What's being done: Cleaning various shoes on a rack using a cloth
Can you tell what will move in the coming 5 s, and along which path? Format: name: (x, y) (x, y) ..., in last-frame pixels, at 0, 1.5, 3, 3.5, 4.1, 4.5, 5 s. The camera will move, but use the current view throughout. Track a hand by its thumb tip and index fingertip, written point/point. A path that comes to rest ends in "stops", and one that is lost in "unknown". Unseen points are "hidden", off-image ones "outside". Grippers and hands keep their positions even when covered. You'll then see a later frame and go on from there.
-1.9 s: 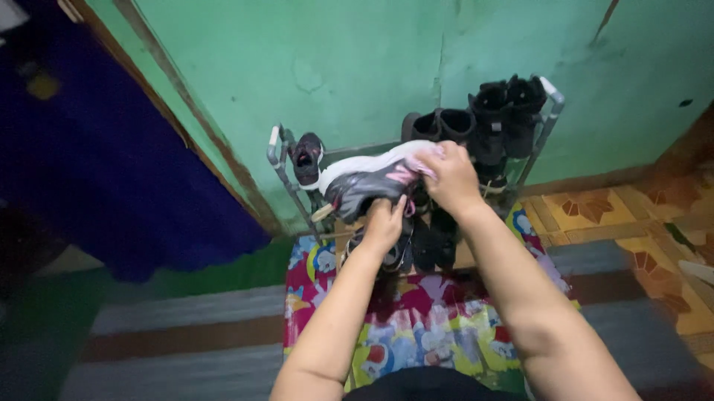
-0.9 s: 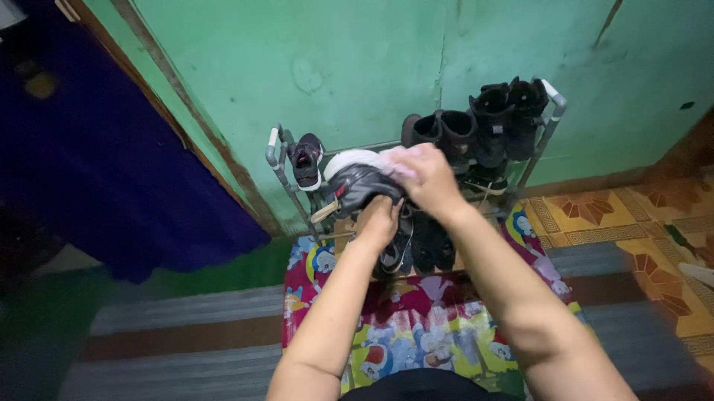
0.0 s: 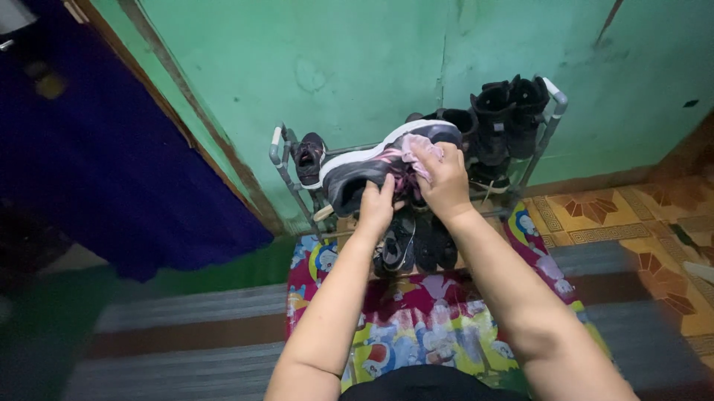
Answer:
black sneaker with pink laces: (388, 167) (409, 168) (402, 174) (377, 169) (360, 166) (343, 161) (338, 157)
pink cloth: (419, 154) (439, 198) (430, 157) (408, 190) (387, 194) (366, 185) (360, 180)
left hand: (390, 176)/(390, 167) (374, 181)/(392, 175) (380, 184)/(400, 204) (364, 180)/(368, 183) (350, 184)/(340, 188) (337, 181)/(327, 182) (333, 175)/(327, 176)
right hand: (424, 163)/(420, 143) (436, 171)/(429, 174) (424, 164)/(432, 157) (398, 177)/(400, 176) (373, 184)/(375, 186) (356, 176)/(358, 176) (352, 169)/(353, 170)

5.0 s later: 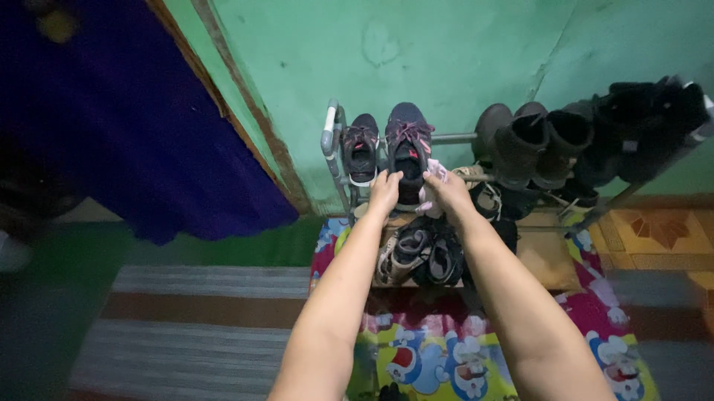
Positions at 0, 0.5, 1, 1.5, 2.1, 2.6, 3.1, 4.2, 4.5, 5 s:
black sneaker with pink laces: (408, 153) (402, 150) (397, 155) (394, 150) (397, 152) (398, 152) (398, 144) (414, 221) stops
pink cloth: (432, 186) (425, 185) (417, 180) (416, 178) (418, 179) (420, 177) (432, 156) (571, 203) (599, 254) (538, 303)
left hand: (398, 173)/(388, 169) (394, 171)/(383, 168) (389, 173)/(379, 172) (389, 170)/(376, 169) (391, 173)/(380, 173) (392, 171)/(380, 172) (400, 167)/(385, 156) (478, 199)/(456, 162) (498, 249)/(475, 208) (452, 298)/(436, 265)
right hand: (425, 173)/(424, 172) (418, 172)/(417, 172) (412, 174)/(412, 174) (411, 173)/(411, 171) (413, 176)/(414, 173) (414, 175)/(414, 173) (424, 166)/(434, 154) (548, 224)/(578, 194) (576, 271)/(606, 245) (523, 319)/(541, 298)

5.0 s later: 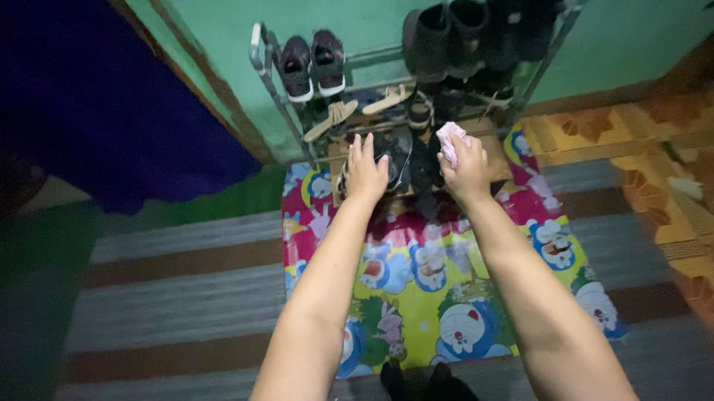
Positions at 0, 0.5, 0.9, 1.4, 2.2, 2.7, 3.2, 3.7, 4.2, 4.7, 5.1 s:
pink cloth: (450, 140) (421, 180) (406, 183) (401, 183) (433, 168) (429, 143) (427, 113) (442, 105) (422, 91) (410, 102) (377, 108)
gray sneaker with black laces: (398, 156) (398, 156) (398, 156) (389, 163) (406, 183) (400, 154) (396, 118) (387, 120) (392, 126) (366, 130) (360, 137)
left hand: (386, 158)/(369, 134) (379, 194)/(367, 177) (376, 206)/(370, 194) (381, 194)/(366, 190) (371, 222)/(374, 206) (359, 202)/(365, 186) (357, 122)/(373, 129) (364, 125)/(378, 124) (372, 127)/(382, 130) (383, 137)/(381, 133) (392, 147)/(384, 154)
right hand: (440, 157)/(451, 135) (415, 193)/(422, 175) (402, 197)/(407, 180) (394, 192)/(402, 181) (418, 172)/(438, 161) (425, 128)/(429, 124) (425, 94)/(430, 87) (441, 89)/(456, 81) (421, 115)/(408, 89) (416, 107)/(404, 83) (391, 123)/(375, 104)

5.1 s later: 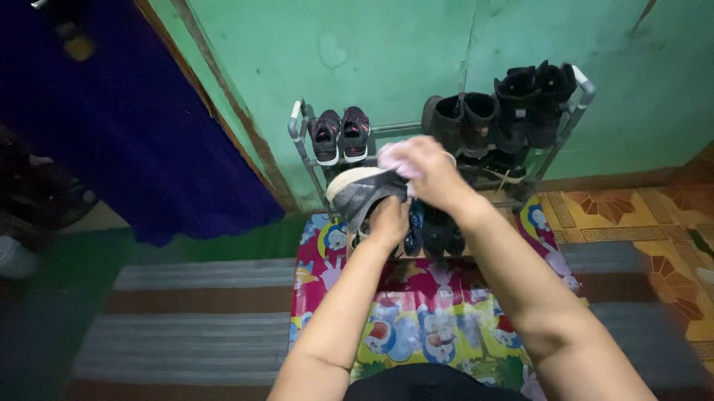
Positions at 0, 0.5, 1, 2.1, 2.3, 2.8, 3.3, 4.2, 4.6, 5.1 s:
pink cloth: (397, 158) (413, 150) (454, 129) (426, 124) (454, 103) (448, 105) (451, 94) (411, 138) (402, 142) (417, 134)
gray sneaker with black laces: (377, 187) (381, 179) (388, 156) (401, 139) (407, 142) (407, 131) (408, 140) (377, 162) (376, 164) (382, 148)
left hand: (409, 199)/(400, 205) (408, 192)/(400, 193) (398, 166)/(396, 157) (383, 143)/(391, 142) (385, 147)/(392, 146) (383, 147)/(394, 148) (384, 148)/(396, 149) (408, 172)/(400, 172) (411, 180)/(406, 177) (403, 161)/(397, 160)
right hand: (410, 174)/(395, 154) (429, 166)/(410, 147) (460, 143)/(453, 119) (427, 140)/(419, 117) (453, 119)/(451, 90) (448, 118)/(456, 90) (448, 104)/(461, 78) (422, 155)/(403, 137) (422, 154)/(398, 141) (421, 159)/(413, 130)

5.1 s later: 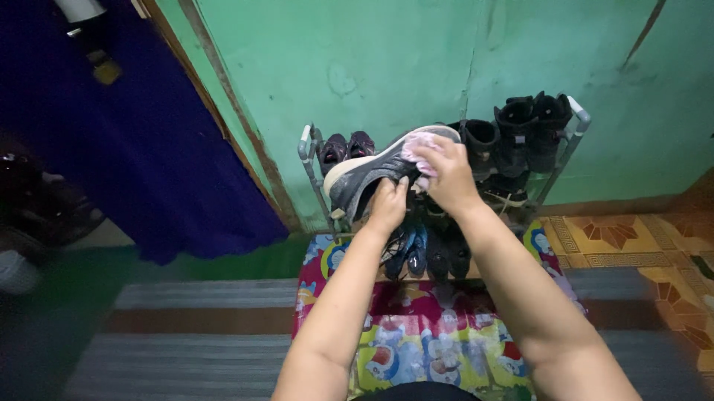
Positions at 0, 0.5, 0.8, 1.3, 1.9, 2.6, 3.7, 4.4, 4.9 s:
pink cloth: (419, 154) (447, 153) (444, 158) (434, 152) (402, 172) (403, 167) (415, 180) (433, 191) (447, 187)
gray sneaker with black laces: (386, 168) (399, 162) (402, 161) (405, 187) (369, 179) (377, 177) (363, 174) (362, 173) (373, 157)
left hand: (406, 181)/(399, 180) (381, 172)/(385, 165) (373, 174)/(384, 169) (390, 183)/(365, 170) (354, 170)/(355, 165) (360, 173)/(351, 170) (337, 171)/(338, 168) (323, 170)/(349, 163) (353, 172)/(347, 157)
right hand: (424, 177)/(416, 150) (441, 152)/(462, 134) (434, 153)/(438, 142) (421, 154)/(425, 129) (400, 189)/(403, 157) (403, 180)/(405, 151) (425, 185)/(414, 161) (421, 185)/(425, 177) (440, 173)/(438, 173)

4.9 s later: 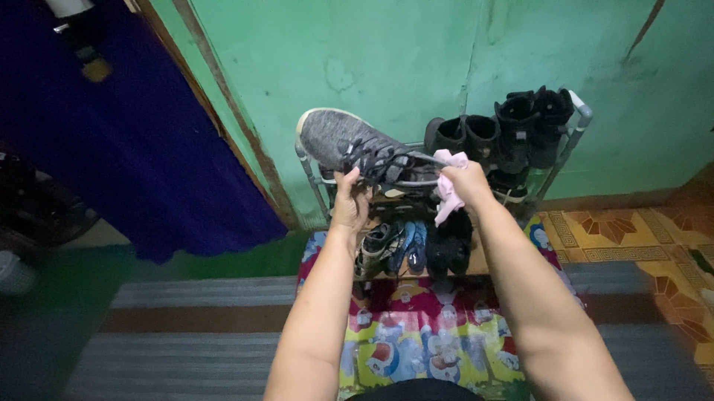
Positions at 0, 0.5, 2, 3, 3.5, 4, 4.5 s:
pink cloth: (448, 185) (444, 202) (430, 136) (408, 186) (431, 153) (430, 150) (431, 133)
gray sneaker with black laces: (374, 155) (370, 160) (404, 150) (361, 141) (400, 159) (412, 167) (418, 179)
left hand: (354, 169)/(347, 155) (392, 198)/(383, 173) (415, 185)/(390, 169) (372, 162)/(369, 165) (398, 182)/(388, 175) (400, 190)/(395, 183) (402, 201)/(398, 188)
right hand: (442, 171)/(440, 171) (434, 184)/(423, 186) (434, 140)/(437, 123) (415, 205)/(405, 177) (437, 173)/(426, 148) (439, 171)/(423, 147) (444, 155)/(432, 130)

